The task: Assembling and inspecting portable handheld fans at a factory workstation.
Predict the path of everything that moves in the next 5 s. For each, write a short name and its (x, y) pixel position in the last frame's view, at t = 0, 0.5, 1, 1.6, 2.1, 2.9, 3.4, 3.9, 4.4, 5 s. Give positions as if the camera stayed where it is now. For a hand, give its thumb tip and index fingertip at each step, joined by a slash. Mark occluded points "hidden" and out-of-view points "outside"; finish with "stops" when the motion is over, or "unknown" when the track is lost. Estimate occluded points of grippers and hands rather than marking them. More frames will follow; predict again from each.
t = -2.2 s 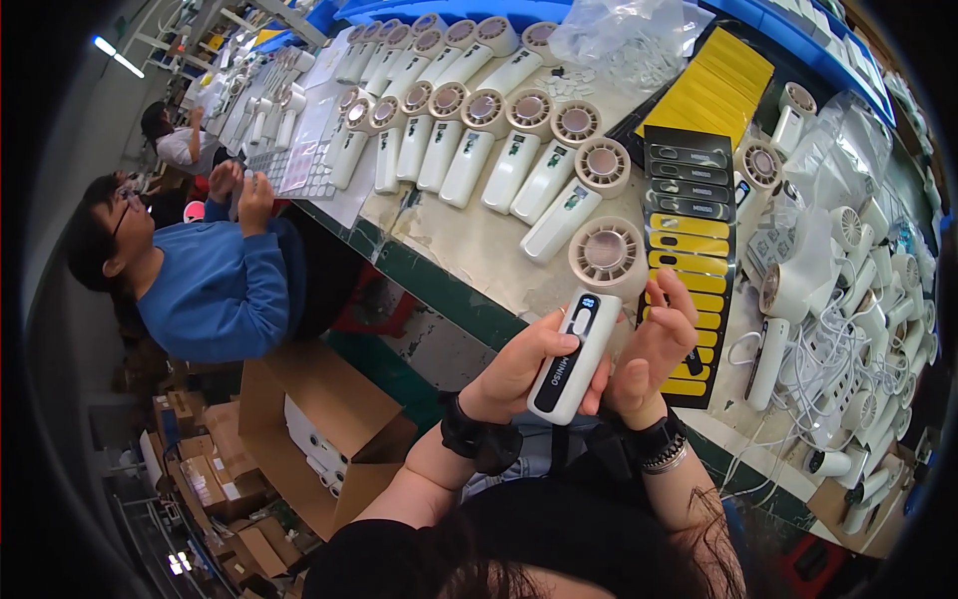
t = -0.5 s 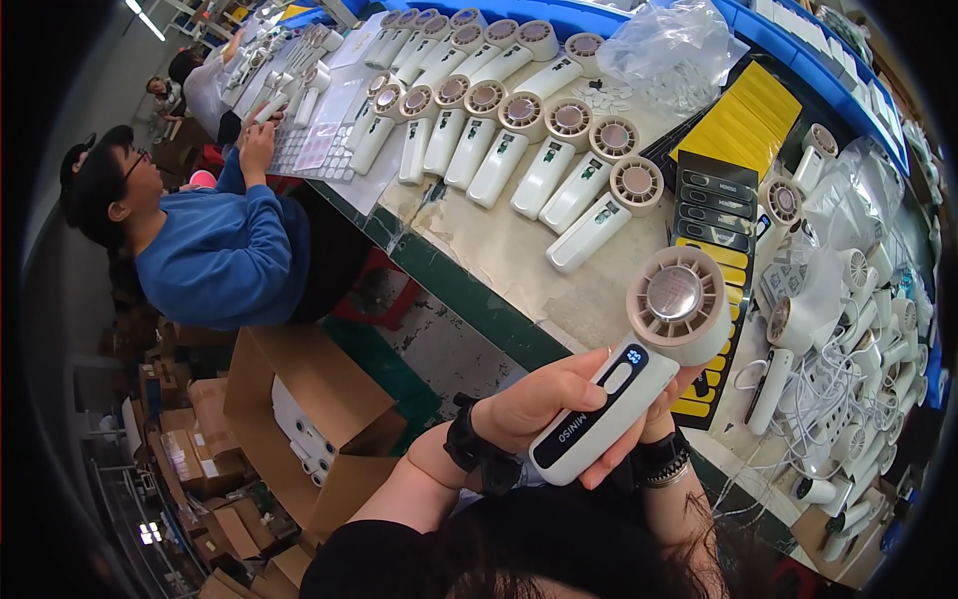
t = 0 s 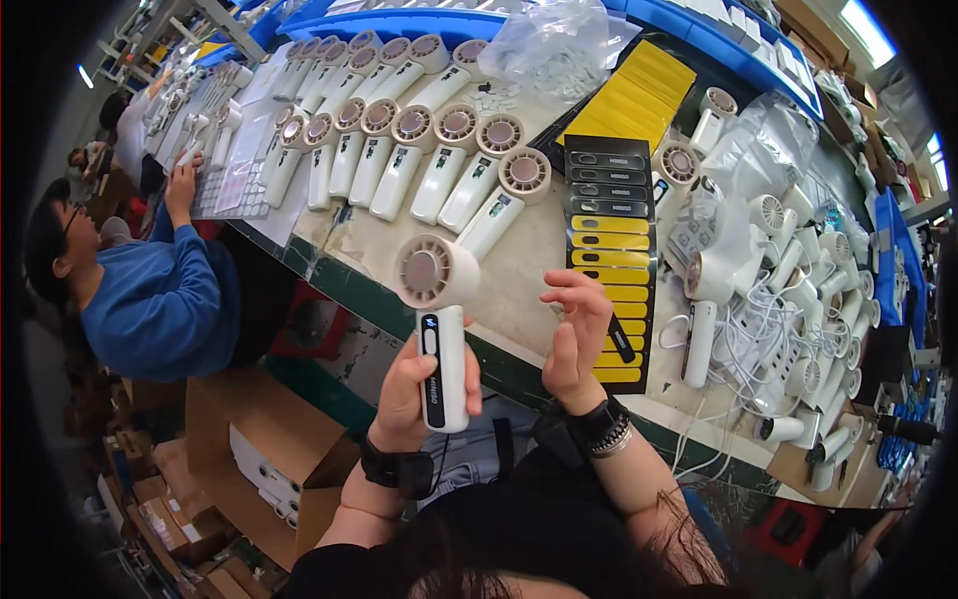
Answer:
white handheld fan: (440, 329) (431, 350) (441, 358) (462, 370) (439, 377) (477, 380) (479, 383) (482, 386) stops
yellow and black sticker sheet: (609, 258) (609, 258) (610, 264) (642, 243) (622, 248) stops
black MINISO label sticker: (433, 371) (421, 386) (437, 397) (457, 413) (426, 418) (472, 422) (476, 426) (480, 431) stops
small blade with taped handle: hidden hidden hidden (538, 344) (553, 327) (515, 412) (475, 440) (470, 432) (470, 428) (495, 404)
small white oval button cap: (430, 343) (423, 354) (437, 365) (462, 380) (436, 383) (479, 393) (484, 398) (489, 402) stops
left hand: (430, 357)/(474, 322) (417, 365)/(455, 340) (435, 377)/(468, 344) (451, 404)/(484, 359) (419, 398)/(489, 366) (460, 403)/(488, 361) unknown
right hand: (557, 325)/(562, 292) (629, 297)/(655, 257) (624, 302)/(662, 229) (711, 250)/(710, 203) (587, 323)/(589, 305) (594, 379)/(598, 370) (551, 405)/(554, 402) (551, 405)/(555, 402) (552, 396)/(547, 387) (555, 380)/(550, 375)

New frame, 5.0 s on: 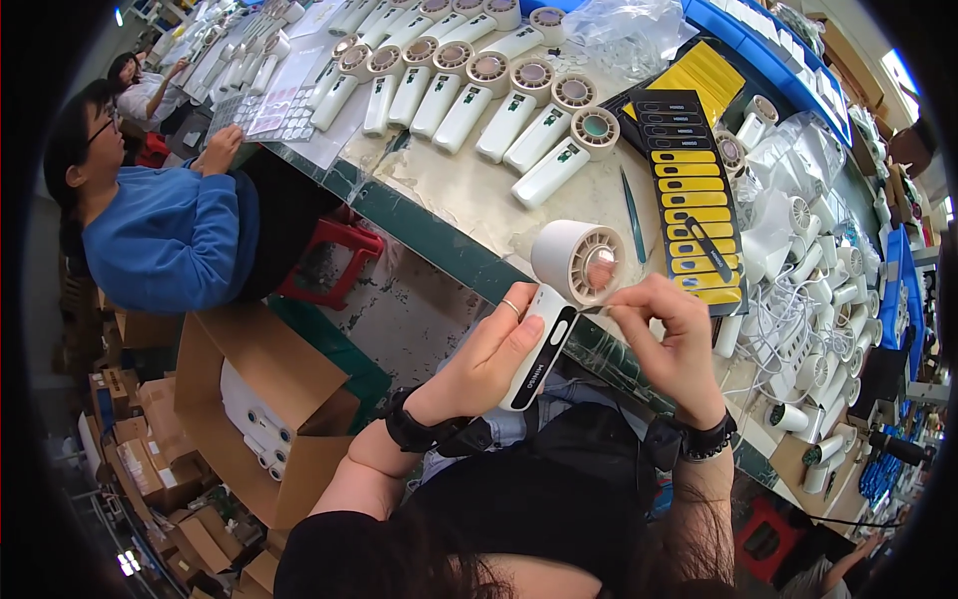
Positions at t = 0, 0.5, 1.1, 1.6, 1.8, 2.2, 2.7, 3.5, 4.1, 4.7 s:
white handheld fan: (554, 314) (551, 313) (546, 315) (541, 313) (539, 315) (534, 312) (533, 315) (555, 326) (561, 320) (560, 313)
black MINISO label sticker: (543, 358) (539, 363) (538, 372) (539, 372) (538, 373) (538, 368) (535, 372) (544, 379) (546, 364) (547, 359)
small blade with taped handle: (594, 310) (599, 315) (593, 333) (586, 340) (588, 336) (580, 332) (579, 330) (603, 327) (593, 332) (600, 315)
small white oval button cap: (558, 332) (551, 337) (546, 349) (546, 352) (545, 354) (545, 348) (539, 352) (551, 358) (557, 342) (555, 336)
left hand: (539, 318)/(556, 295) (524, 317)/(552, 293) (516, 334)/(548, 296) (516, 343)/(535, 288) (518, 349)/(529, 293) (520, 347)/(526, 298) (515, 344)/(526, 292) (529, 342)/(554, 309) (540, 318)/(566, 304) (536, 317)/(564, 301)
right hand: (620, 315)/(617, 309) (622, 338)/(626, 327) (612, 348)/(617, 338) (610, 351)/(609, 341) (614, 346)/(609, 331) (609, 350)/(601, 331) (605, 348)/(598, 331) (619, 335)/(617, 331) (609, 337)/(602, 332) (618, 325)/(612, 319)

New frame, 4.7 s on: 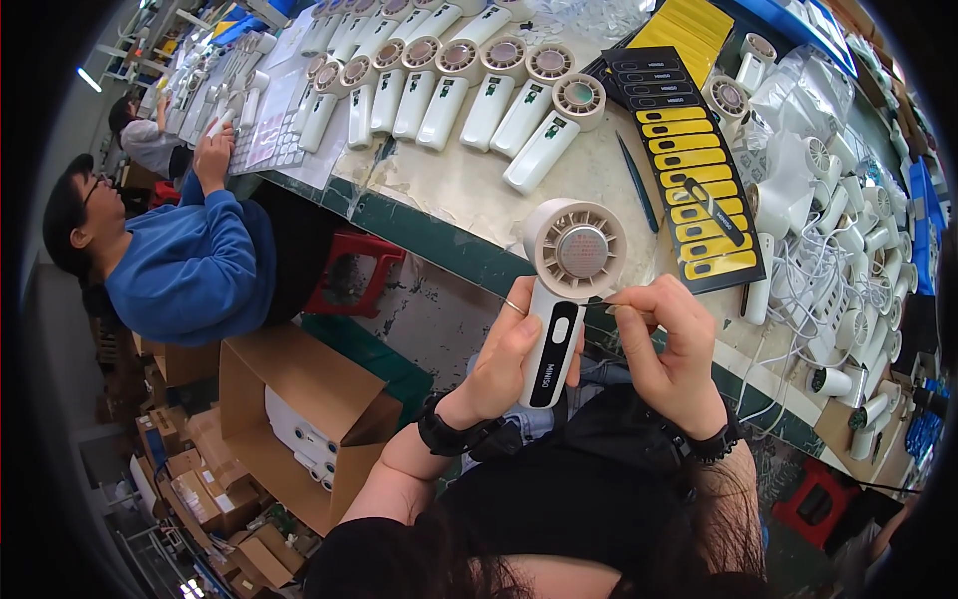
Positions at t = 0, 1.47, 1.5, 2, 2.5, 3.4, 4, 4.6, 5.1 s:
white handheld fan: (561, 304) (551, 288) (555, 290) (546, 281) (550, 299) (569, 299) (581, 297) (599, 243) (580, 223)
black MINISO label sticker: (554, 355) (550, 342) (555, 344) (638, 338) (676, 318) (718, 172) (709, 164) (705, 157) (705, 157)
small blade with taped handle: (599, 304) (642, 238) (642, 238) (642, 238) (642, 238) (642, 238) hidden hidden hidden
small white oval button cap: (560, 329) hidden hidden (549, 288) (553, 303) (568, 308) (586, 300) (612, 252) (608, 264)
left hand: (533, 313)/(567, 289) (537, 283)/(569, 266) (542, 282)/(571, 264) (533, 272)/(569, 275) (526, 317)/(595, 286) (554, 325)/(583, 291) (570, 320)/(592, 279) (602, 285)/(606, 243) (590, 254)/(569, 223)
right hand: (626, 310)/(618, 304) (588, 325)/(583, 298) (585, 325)/(582, 300) (671, 313)/(675, 305) (699, 278)/(700, 270) (718, 144)/(721, 140) (700, 149)/(695, 131) (623, 276)/(621, 236) (604, 242)/(605, 222)

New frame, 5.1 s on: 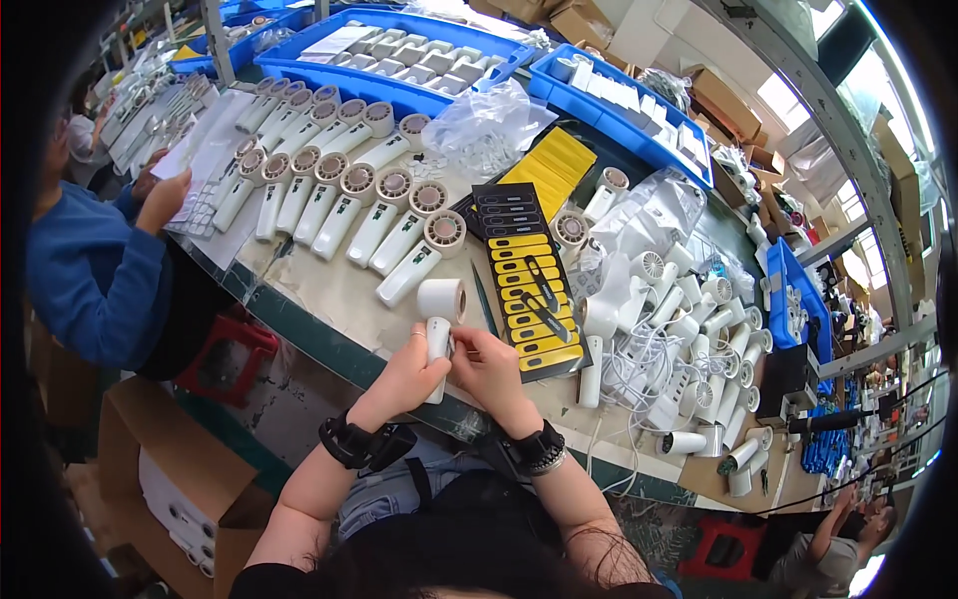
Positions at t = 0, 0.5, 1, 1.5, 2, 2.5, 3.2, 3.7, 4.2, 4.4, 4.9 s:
white handheld fan: (439, 332) (439, 324) (398, 362) (394, 383) (403, 386) (387, 377) (416, 393) (413, 391) (398, 382) (384, 372) (393, 372)
dark teal tweezers: (484, 299) (484, 299) (484, 299) (484, 299) (484, 299) (484, 299) (485, 283) (483, 314) (494, 292) (499, 288) (458, 390)
left hand: (446, 358)/(430, 332) (442, 346)/(438, 318) (385, 395)/(414, 350) (378, 441)/(414, 369) (382, 452)/(415, 368) (382, 427)/(400, 368) (413, 432)/(431, 386) (414, 428)/(432, 383) (397, 420)/(416, 374) (383, 410)/(408, 366) (388, 433)/(400, 365)
right hand: (457, 348)/(458, 332) (487, 336)/(481, 320) (462, 382)/(455, 371) (488, 387)/(483, 374) (506, 351)/(505, 334) (492, 354)/(492, 343) (503, 306)/(492, 290) (502, 303)/(493, 300) (494, 298)/(488, 293) (499, 291)/(497, 285) (470, 400)/(479, 385)

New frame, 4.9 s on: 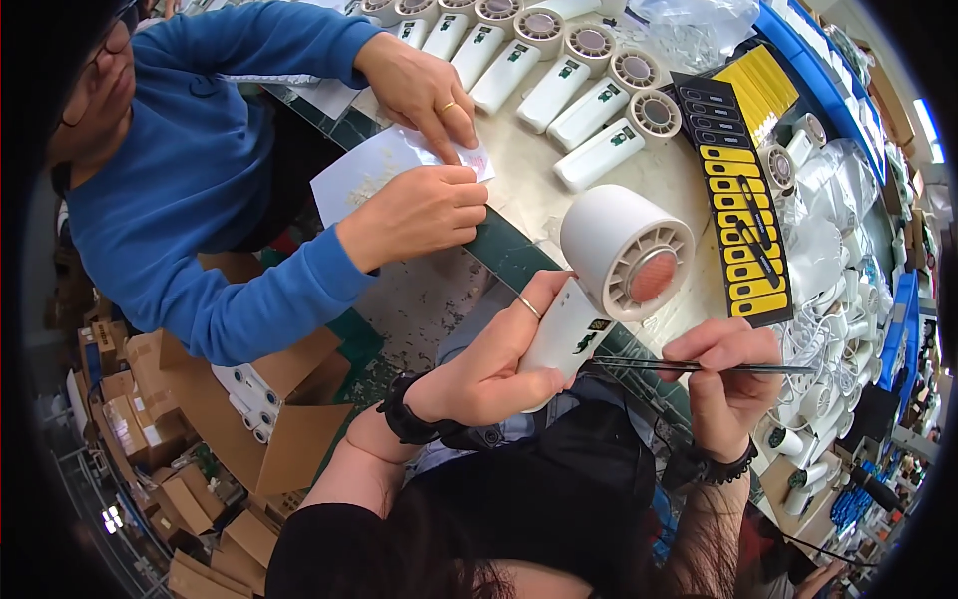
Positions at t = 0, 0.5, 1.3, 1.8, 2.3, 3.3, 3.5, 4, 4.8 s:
white handheld fan: (591, 302) (596, 312) (585, 300) (570, 302) (612, 278) (603, 260) stops
dark teal tweezers: (696, 367) (694, 387) (662, 384) (665, 433) (688, 409) (651, 319) (640, 318) (632, 322) (608, 254)
left hand: (557, 383)/(585, 283) (552, 394)/(583, 288) (556, 377)/(580, 279) (555, 333)/(572, 292) (598, 298)/(604, 250) (612, 363)/(617, 333) (611, 365)/(617, 337) (600, 359)/(609, 342) (548, 327)/(535, 289)
right hand: (691, 373)/(713, 360) (660, 384)/(676, 381) (670, 421)/(699, 421) (652, 451)/(677, 482) (696, 448)/(733, 439) (687, 314)/(682, 296) (671, 316)/(665, 297) (655, 319)/(648, 303) (663, 270)/(668, 251)

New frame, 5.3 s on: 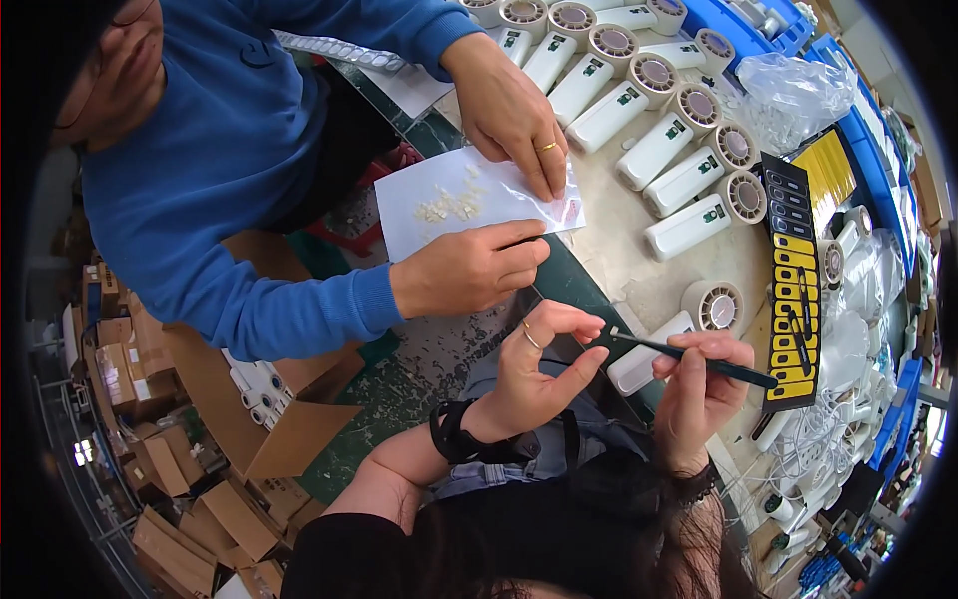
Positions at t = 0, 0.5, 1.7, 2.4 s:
dark teal tweezers: (695, 358) (672, 245) (607, 201) (607, 206)
left hand: (598, 353)/(594, 327) (583, 336)/(587, 318) (540, 260)/(546, 229) (531, 260)/(536, 231)
right hand: (692, 350)/(705, 343) (652, 241)/(658, 226) (589, 201)/(591, 192) (586, 211)/(587, 200)

